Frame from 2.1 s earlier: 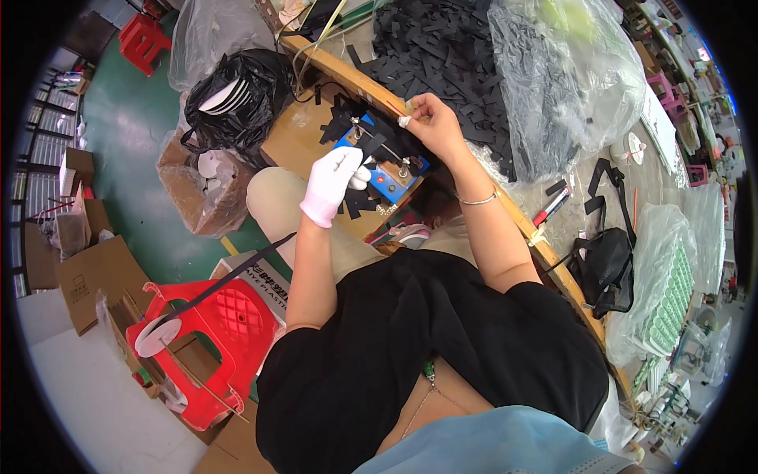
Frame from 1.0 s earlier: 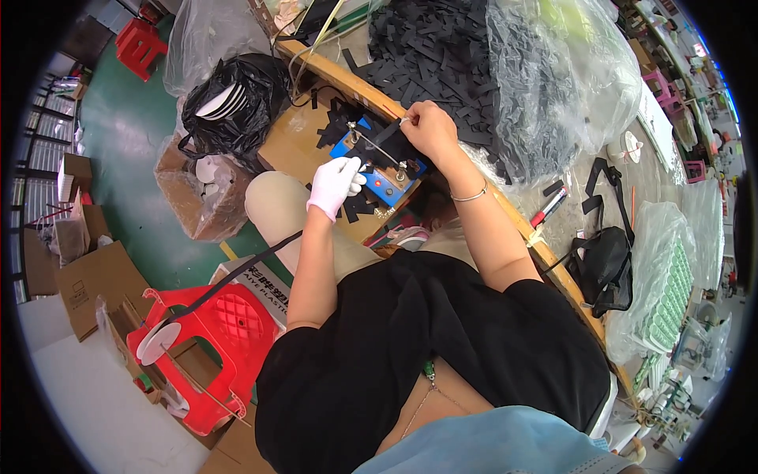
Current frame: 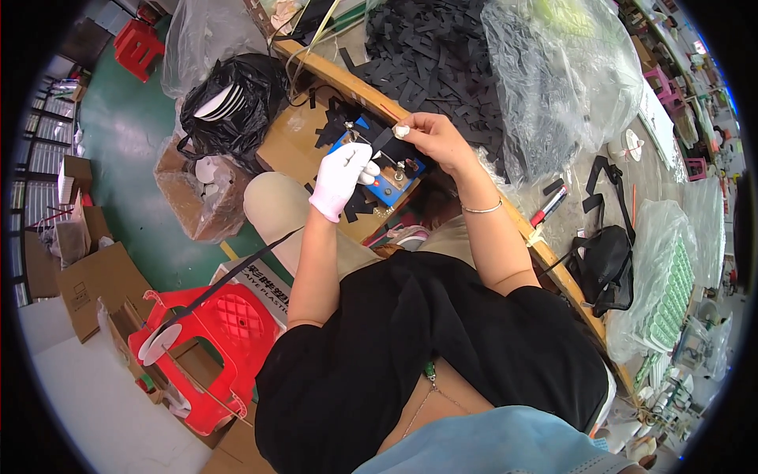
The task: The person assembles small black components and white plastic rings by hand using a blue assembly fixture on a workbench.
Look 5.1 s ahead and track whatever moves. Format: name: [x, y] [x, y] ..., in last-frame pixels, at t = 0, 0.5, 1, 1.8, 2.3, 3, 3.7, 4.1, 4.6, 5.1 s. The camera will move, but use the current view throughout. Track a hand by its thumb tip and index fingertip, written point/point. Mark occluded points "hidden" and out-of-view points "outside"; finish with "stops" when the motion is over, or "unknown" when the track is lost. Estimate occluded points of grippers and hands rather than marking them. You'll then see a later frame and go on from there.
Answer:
long black ribbon: [380, 141] [373, 144] [370, 145] [377, 137] [371, 145] [374, 141] [369, 144] [365, 150] [374, 145] [368, 147]
left hand: [366, 150]/[374, 157] [354, 159]/[361, 165] [351, 161]/[356, 171] [364, 145]/[371, 151] [354, 159]/[359, 170] [361, 152]/[370, 158] [353, 160]/[359, 172] [352, 160]/[361, 170] [360, 159]/[366, 166] [353, 163]/[357, 174]
right hand: [399, 131]/[398, 133] [407, 121]/[412, 119] [405, 121]/[411, 119] [396, 126]/[397, 134] [404, 121]/[409, 120] [396, 133]/[395, 134] [404, 122]/[409, 120] [397, 127]/[401, 125] [403, 126]/[408, 121] [405, 124]/[408, 120]

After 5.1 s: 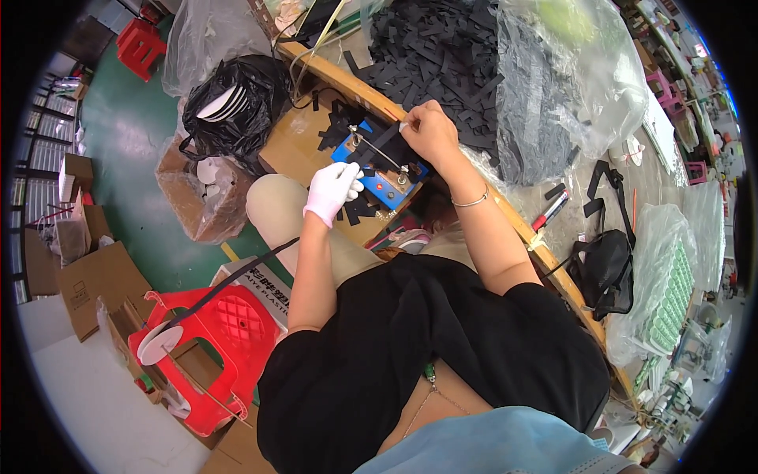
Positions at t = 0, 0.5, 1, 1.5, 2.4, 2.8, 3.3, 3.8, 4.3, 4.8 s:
long black ribbon: [372, 150] [371, 161] [383, 156] [368, 173] [384, 154] [387, 151] [383, 148] [374, 147] [361, 163] [385, 145]
left hand: [357, 166]/[360, 177] [352, 167]/[364, 179] [365, 166]/[375, 176] [353, 179]/[361, 181] [370, 166]/[375, 166] [372, 164]/[378, 164] [370, 163]/[376, 168] [352, 161]/[359, 171] [353, 167]/[360, 177] [371, 157]/[378, 165]
right hand: [409, 128]/[412, 124] [394, 153]/[383, 135] [417, 142]/[403, 139] [466, 107]/[467, 78] [455, 98]/[468, 92] [415, 139]/[416, 137] [404, 137]/[407, 135] [408, 124]/[415, 123] [404, 123]/[409, 120] [402, 137]/[403, 136]

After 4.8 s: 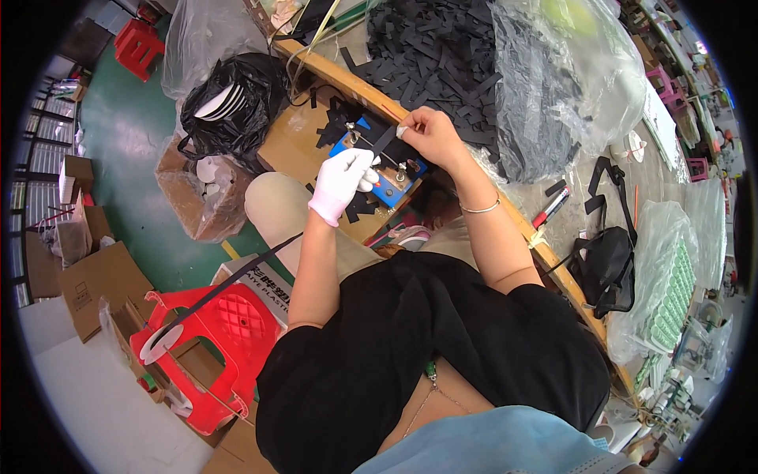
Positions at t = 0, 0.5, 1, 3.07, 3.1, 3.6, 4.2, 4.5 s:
left hand: [368, 155]/[375, 163] [356, 161]/[363, 171] [363, 155]/[372, 164] [361, 152]/[369, 159] [363, 151]/[371, 159] [353, 164]/[361, 175] [357, 158]/[366, 165] [365, 152]/[373, 159]
right hand: [399, 134]/[400, 133] [406, 123]/[413, 122] [404, 126]/[412, 120] [393, 136]/[394, 140] [394, 135]/[395, 138] [407, 124]/[413, 123] [399, 125]/[399, 129] [396, 131]/[396, 133]

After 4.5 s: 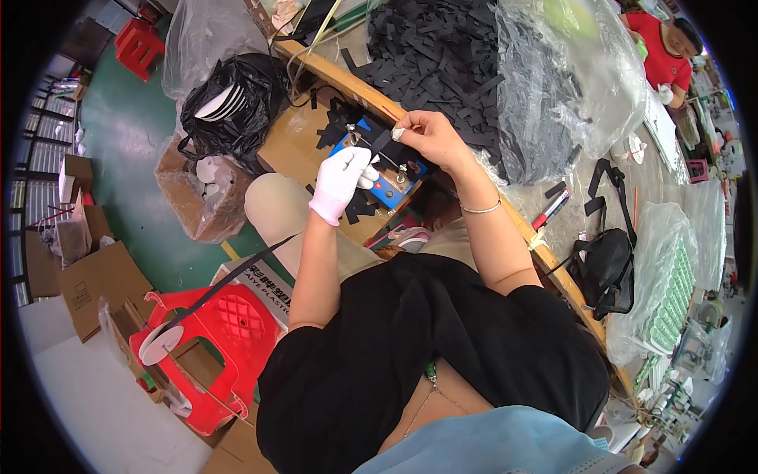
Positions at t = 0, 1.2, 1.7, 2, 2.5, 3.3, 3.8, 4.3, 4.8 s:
left hand: [366, 153]/[373, 161] [362, 156]/[370, 163] [353, 163]/[359, 174] [355, 163]/[359, 174] [358, 158]/[366, 165] [353, 164]/[358, 175] [356, 160]/[363, 166] unknown
right hand: [397, 132]/[397, 134] [395, 133]/[397, 137] [407, 124]/[411, 124] [406, 125]/[410, 125] [396, 132]/[399, 134] [408, 122]/[414, 122] [399, 129]/[403, 129] [403, 131]/[405, 130] [450, 101]/[456, 92]

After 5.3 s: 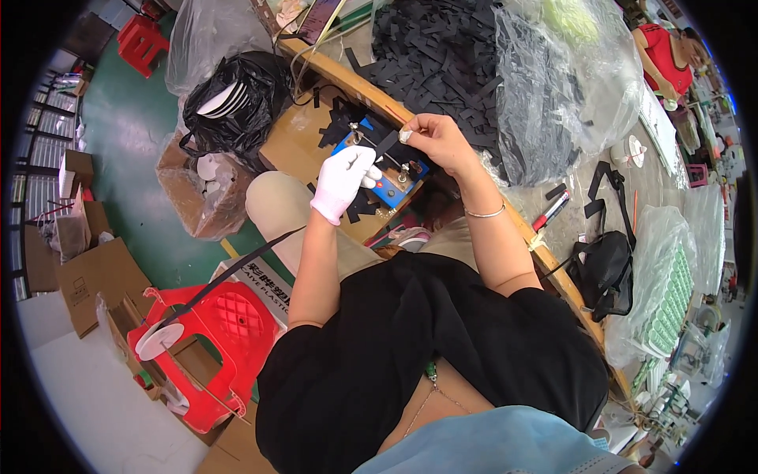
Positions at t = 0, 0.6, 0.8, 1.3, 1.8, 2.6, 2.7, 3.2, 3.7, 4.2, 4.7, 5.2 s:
long black ribbon: [385, 143] [384, 145] [379, 150] [367, 159] [381, 141] [375, 147] [375, 151] [385, 140] [374, 149] [373, 163] [385, 141] [376, 148]
left hand: [370, 155]/[375, 158] [368, 157]/[375, 161] [363, 163]/[369, 171] [360, 165]/[364, 176] [367, 154]/[375, 160] [362, 164]/[367, 174] [361, 165]/[366, 176] [371, 150]/[379, 157] [357, 166]/[363, 176] [359, 171]/[367, 180] [369, 155]/[376, 163] [361, 165]/[367, 176]
right hand: [402, 137]/[402, 137] [405, 136]/[406, 136] [412, 130]/[416, 127] [410, 127]/[416, 126] [400, 134]/[400, 137] [411, 126]/[415, 126] [411, 127]/[416, 125] [401, 134]/[402, 137] [410, 126]/[416, 126] [405, 123]/[412, 121] [406, 131]/[408, 131] [409, 127]/[415, 126]

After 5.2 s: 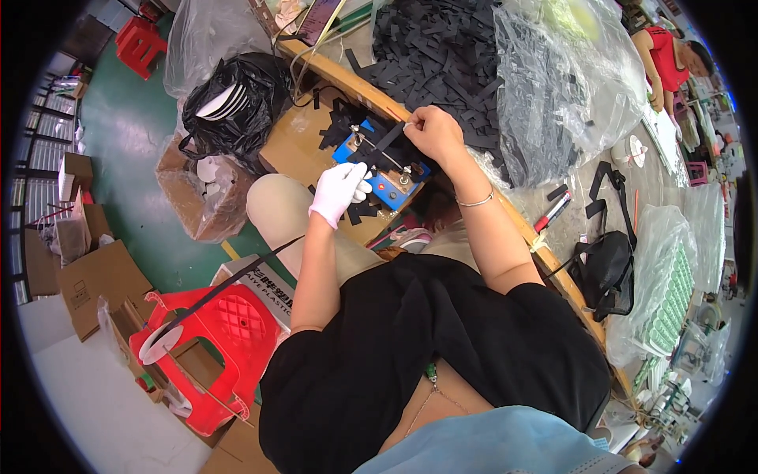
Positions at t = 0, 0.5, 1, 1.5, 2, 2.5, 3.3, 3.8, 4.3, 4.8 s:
long black ribbon: [378, 149] [381, 144] [385, 148] [376, 154] [383, 142] [378, 150] [381, 145] [379, 149] [365, 162] [377, 139]
short black ribbon piece: hidden hidden hidden hidden hidden hidden hidden hidden [396, 135] [411, 125]
left hand: [363, 167]/[369, 178] [369, 155]/[377, 164] [368, 161]/[374, 172] [362, 169]/[366, 180] [368, 155]/[376, 162] [358, 166]/[364, 177] [366, 156]/[375, 164] [361, 165]/[366, 175] [358, 168]/[364, 178] [365, 150]/[374, 157]
right hand: [412, 128]/[417, 127] [407, 128]/[411, 133] [413, 130]/[415, 131] [411, 130]/[417, 129] [403, 133]/[403, 137] [412, 127]/[417, 126] [404, 134]/[405, 137] [413, 128]/[419, 127] [411, 129]/[418, 127] [449, 95]/[443, 79]

